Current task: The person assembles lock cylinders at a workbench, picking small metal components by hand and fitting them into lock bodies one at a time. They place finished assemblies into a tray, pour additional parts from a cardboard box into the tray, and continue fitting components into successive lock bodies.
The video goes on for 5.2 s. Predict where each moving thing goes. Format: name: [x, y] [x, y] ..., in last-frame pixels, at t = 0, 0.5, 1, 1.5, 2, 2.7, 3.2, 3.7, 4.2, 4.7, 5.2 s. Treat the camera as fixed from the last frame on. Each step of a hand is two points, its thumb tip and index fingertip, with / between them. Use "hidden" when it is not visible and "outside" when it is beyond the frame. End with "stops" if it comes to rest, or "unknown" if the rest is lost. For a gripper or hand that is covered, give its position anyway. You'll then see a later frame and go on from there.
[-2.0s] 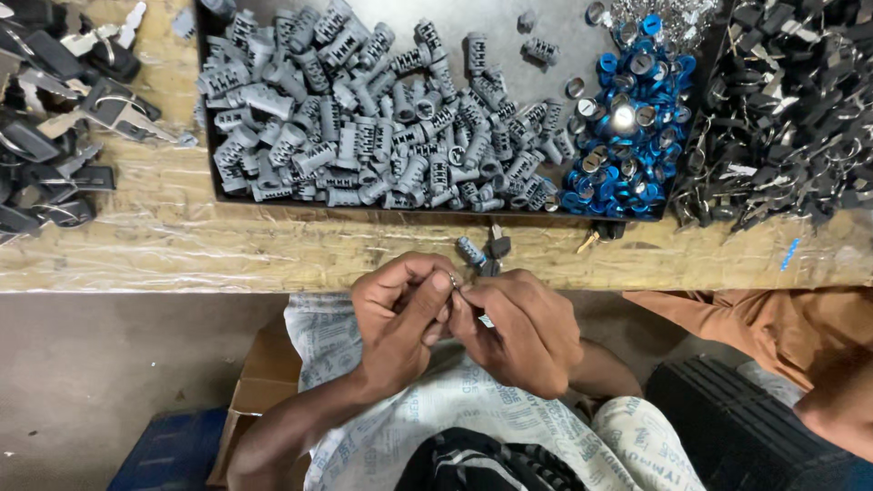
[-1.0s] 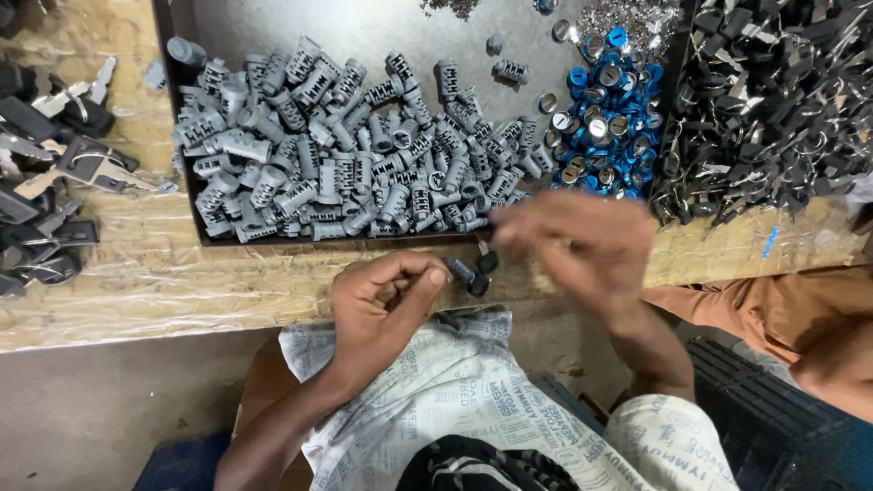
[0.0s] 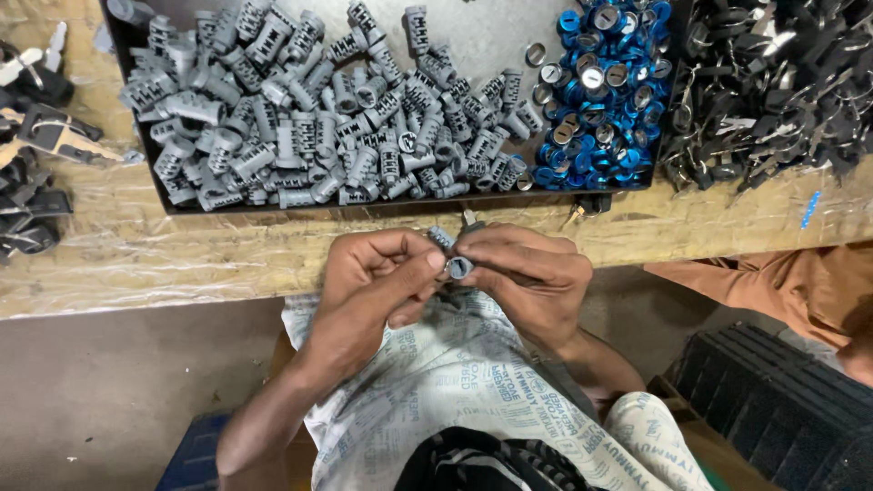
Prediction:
lock cylinder with black keys: [456, 233] [456, 233] [456, 233] [456, 233] [456, 233] [456, 233] [456, 233] [456, 233] [455, 264] [472, 287] [441, 278]
gray slotted lock cylinder: [458, 269] [443, 279] [451, 268] [415, 251] [416, 236] [412, 237] [448, 309] [460, 312] [399, 252] [398, 266] [407, 275]
blue metal lock cap: hidden hidden hidden hidden hidden [511, 78] [449, 315] [458, 308] [399, 248] [399, 261] [410, 272]
left hand: [432, 260]/[442, 275] [425, 274]/[422, 282] [440, 258]/[436, 258] [411, 243]/[412, 236] [416, 237]/[416, 228] [411, 236]/[414, 227] [453, 319]/[439, 302] [472, 301]/[483, 295] [409, 248]/[401, 232] [406, 263]/[407, 249] [394, 275]/[411, 252]
right hand: [465, 275]/[466, 250] [449, 289]/[459, 265] [455, 277]/[465, 255] [491, 190]/[486, 183] [526, 25]/[535, 10] [510, 87]/[520, 76] [466, 319]/[469, 300] [461, 320]/[468, 307] [444, 265]/[461, 241] [452, 280]/[451, 265] [446, 279]/[442, 270]

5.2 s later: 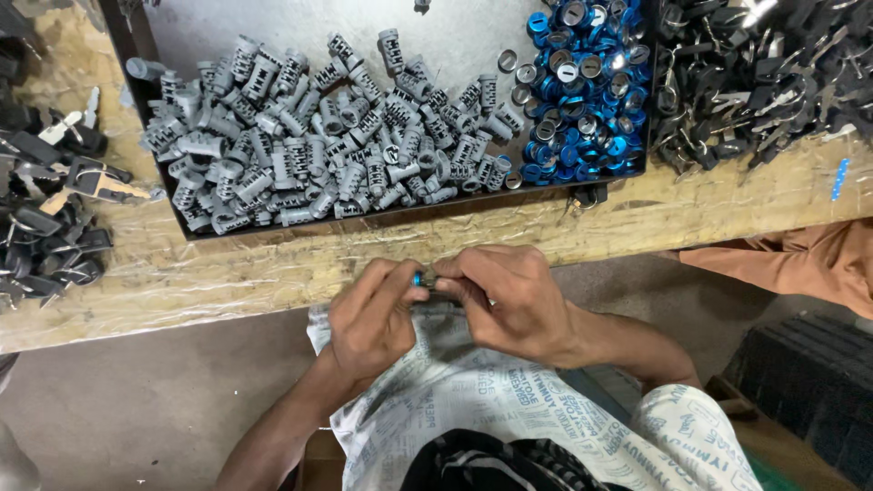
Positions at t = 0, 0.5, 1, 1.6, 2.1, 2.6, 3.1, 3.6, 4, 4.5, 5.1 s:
left hand: [404, 283]/[416, 259] [425, 289]/[433, 261] [417, 253]/[422, 249] [429, 266]/[447, 264] [412, 231]/[410, 226] [413, 242]/[413, 241] [456, 264]/[463, 266] [459, 267]/[461, 269] [434, 249]/[436, 249] [444, 238]/[439, 229] [451, 238]/[452, 229]
right hand: [452, 282]/[446, 274] [546, 346]/[516, 312] outside [448, 268]/[429, 265] outside outside [485, 275]/[481, 270] [482, 266]/[480, 264] [476, 190]/[471, 179] unknown

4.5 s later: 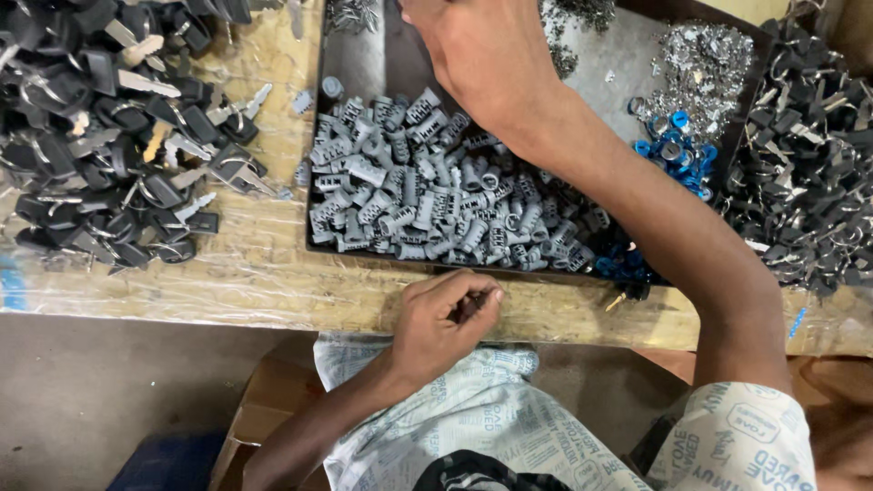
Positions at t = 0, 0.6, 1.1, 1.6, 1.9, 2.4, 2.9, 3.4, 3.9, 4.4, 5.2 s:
gray slotted lock cylinder: hidden hidden hidden hidden hidden hidden hidden hidden [601, 179] [530, 336] [491, 345]
left hand: [499, 298]/[494, 288] [503, 299]/[502, 290] [500, 291]/[500, 284] [486, 284]/[485, 280] [470, 289]/[478, 294] [478, 313]/[489, 315] [479, 308]/[486, 302] [474, 297]/[479, 298] [483, 303]/[489, 310] [518, 328]/[518, 336] [493, 350]/[485, 338]

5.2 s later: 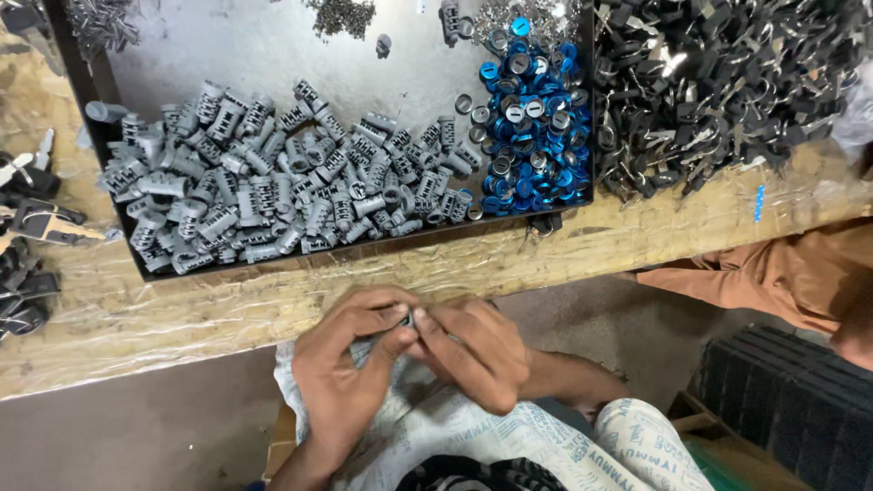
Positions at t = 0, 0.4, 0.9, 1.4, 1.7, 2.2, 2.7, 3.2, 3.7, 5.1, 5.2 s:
gray slotted lock cylinder: [406, 319] [377, 275] [379, 274] [393, 282] [430, 315] [466, 340] [415, 286] [430, 295] [403, 306] [398, 258] [398, 258]
blue metal lock cap: hidden hidden [457, 89] [435, 228] [431, 309] [459, 340] [409, 287] [429, 292] [406, 301] [415, 255] [415, 255]
black-headed keys on a ring: [544, 225] [544, 225] [544, 225] [544, 225] [544, 225] [544, 225] [545, 234] [534, 289] [443, 314] [436, 257] [436, 257]
left hand: [412, 324]/[399, 314] [379, 276]/[377, 272] [382, 279]/[378, 269] [393, 281]/[395, 272] [424, 313]/[416, 307] [463, 343]/[468, 335] [408, 285]/[404, 272] [432, 292]/[432, 282] [408, 303]/[409, 289] [391, 274]/[389, 265] [402, 271]/[401, 262]
right hand: [410, 334]/[426, 314] [485, 107]/[480, 88] [489, 103]/[485, 89] [453, 223]/[449, 214] [441, 316]/[439, 300] [451, 350]/[459, 336] [525, 236]/[562, 225] [552, 278]/[534, 272] [460, 303]/[459, 295] [461, 10]/outside outside

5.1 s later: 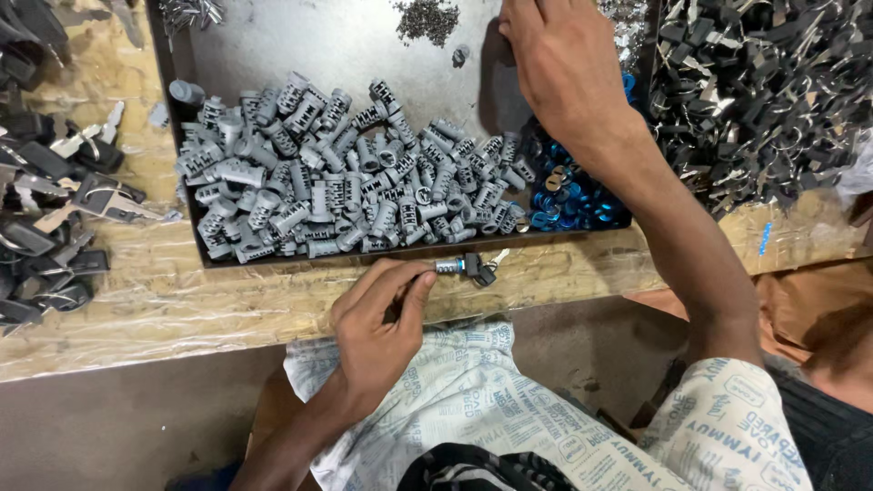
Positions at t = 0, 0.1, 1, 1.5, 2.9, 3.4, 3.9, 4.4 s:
left hand: [426, 276]/[425, 267] [437, 275]/[437, 266] [446, 294]/[457, 291] [426, 267]/[431, 257] [428, 270]/[434, 271] [434, 264]/[435, 261] [438, 268]/[438, 264] [400, 280]/[415, 284]
right hand: [523, 26]/[523, 12] [536, 17]/[533, 7] [470, 301]/[468, 291] [482, 104]/[481, 88] [467, 155]/[464, 146] outside [312, 12]/[324, 5] [439, 279]/[448, 273]

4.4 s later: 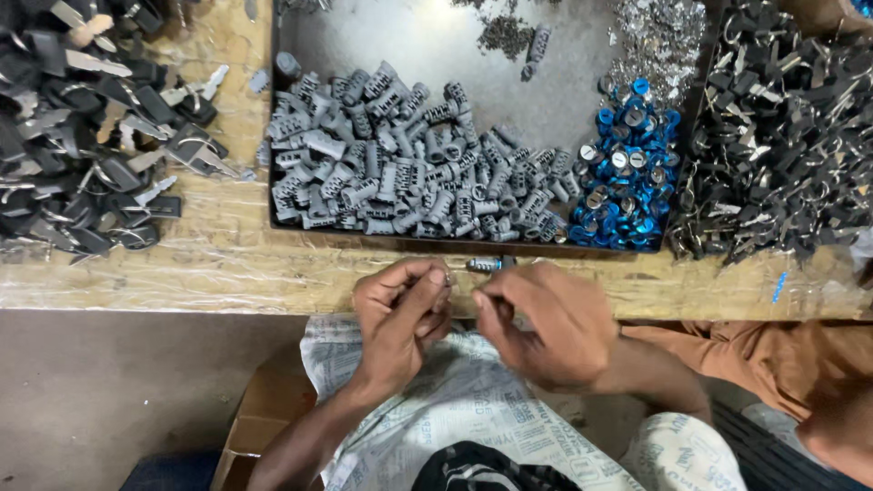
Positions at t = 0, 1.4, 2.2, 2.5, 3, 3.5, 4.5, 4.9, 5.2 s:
gray slotted lock cylinder: [540, 44] [540, 44] [567, 87] [577, 104] [505, 304] [496, 296] [488, 299] [462, 294] [452, 279]
left hand: [434, 277]/[447, 283] [441, 278]/[449, 273] [430, 274]/[441, 277] [437, 270]/[451, 282] [487, 293]/[490, 302] [487, 286]/[482, 287] [480, 295]/[477, 289] [454, 286]/[455, 277] [444, 274]/[451, 263]
right hand: [479, 278]/[492, 272] [538, 192]/[531, 188] unknown

